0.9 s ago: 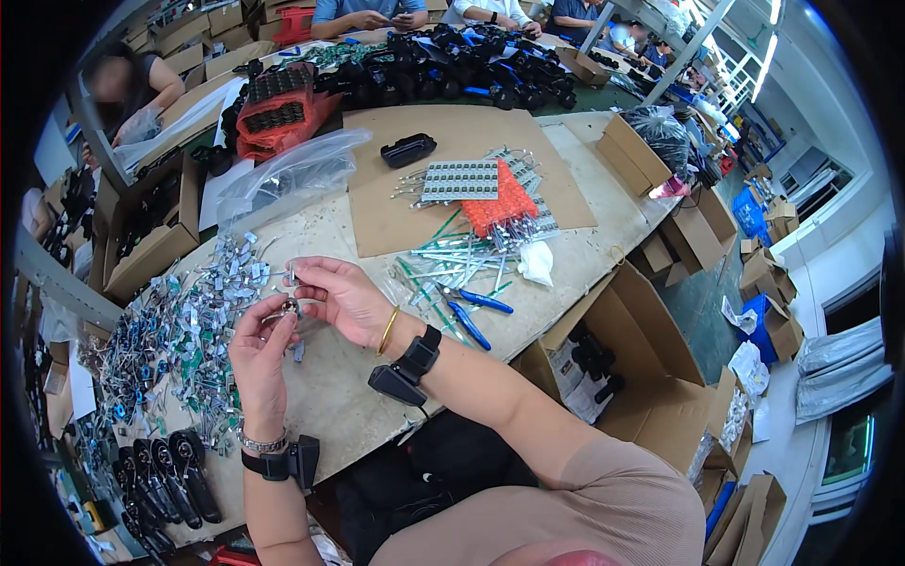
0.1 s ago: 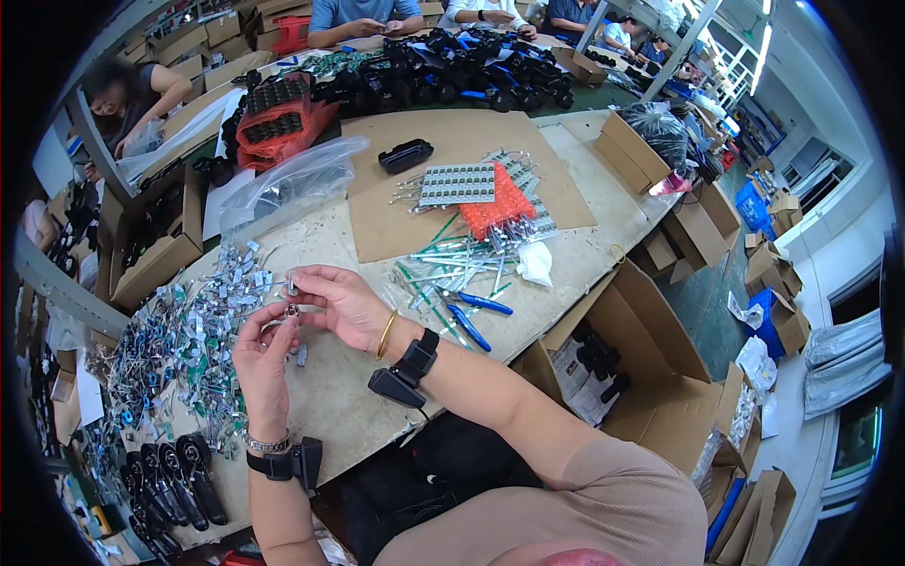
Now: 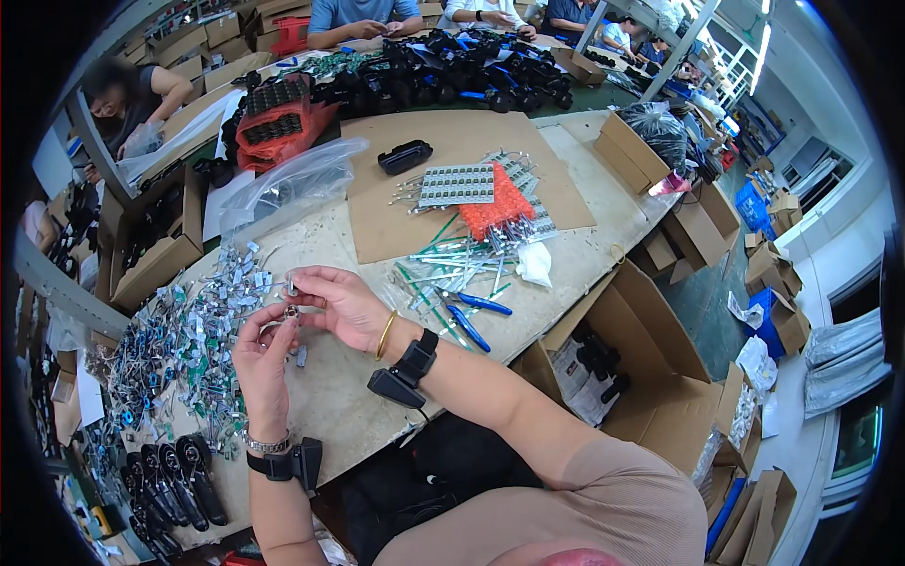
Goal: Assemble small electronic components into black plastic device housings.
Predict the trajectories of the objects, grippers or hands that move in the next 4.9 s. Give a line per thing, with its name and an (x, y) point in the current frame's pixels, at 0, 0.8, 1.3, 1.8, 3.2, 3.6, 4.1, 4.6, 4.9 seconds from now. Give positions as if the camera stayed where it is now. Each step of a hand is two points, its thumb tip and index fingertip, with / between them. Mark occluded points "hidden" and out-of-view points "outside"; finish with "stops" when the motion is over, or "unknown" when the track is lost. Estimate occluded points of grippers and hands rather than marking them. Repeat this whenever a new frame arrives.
small circuit board with wire lead: (291, 300) (289, 301) (289, 304) (288, 303) hidden (281, 311) (284, 295) (299, 276) (292, 278)
left hand: (290, 322)/(282, 303) (289, 323)/(280, 306) (288, 322)/(280, 306) (286, 320)/(277, 306) (253, 310)/(249, 293) (277, 321)/(271, 301) (277, 312)/(272, 292) (149, 351)/(158, 333) (169, 332)/(182, 313)

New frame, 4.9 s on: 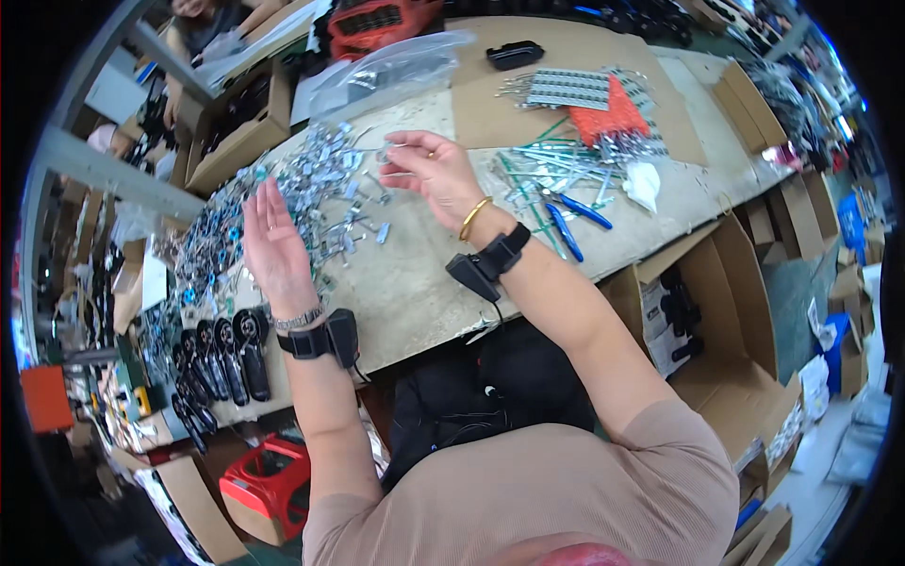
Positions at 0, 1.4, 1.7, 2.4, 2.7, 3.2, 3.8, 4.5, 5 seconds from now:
small circuit board with wire lead: (383, 154) (414, 152) stops
left hand: (244, 206)/(260, 189) (363, 184)/(371, 171) (552, 320)/(582, 257) (536, 334)/(577, 268) (535, 333)/(576, 270) (537, 329)/(578, 270) stops
right hand: (394, 151)/(388, 140) (786, 223)/(780, 222) (678, 253)/(676, 251) (571, 236)/(571, 231) (557, 253)/(556, 247) (553, 281)/(554, 273) (566, 294)/(570, 285) (629, 270)/(641, 264) (751, 264)/(740, 263)

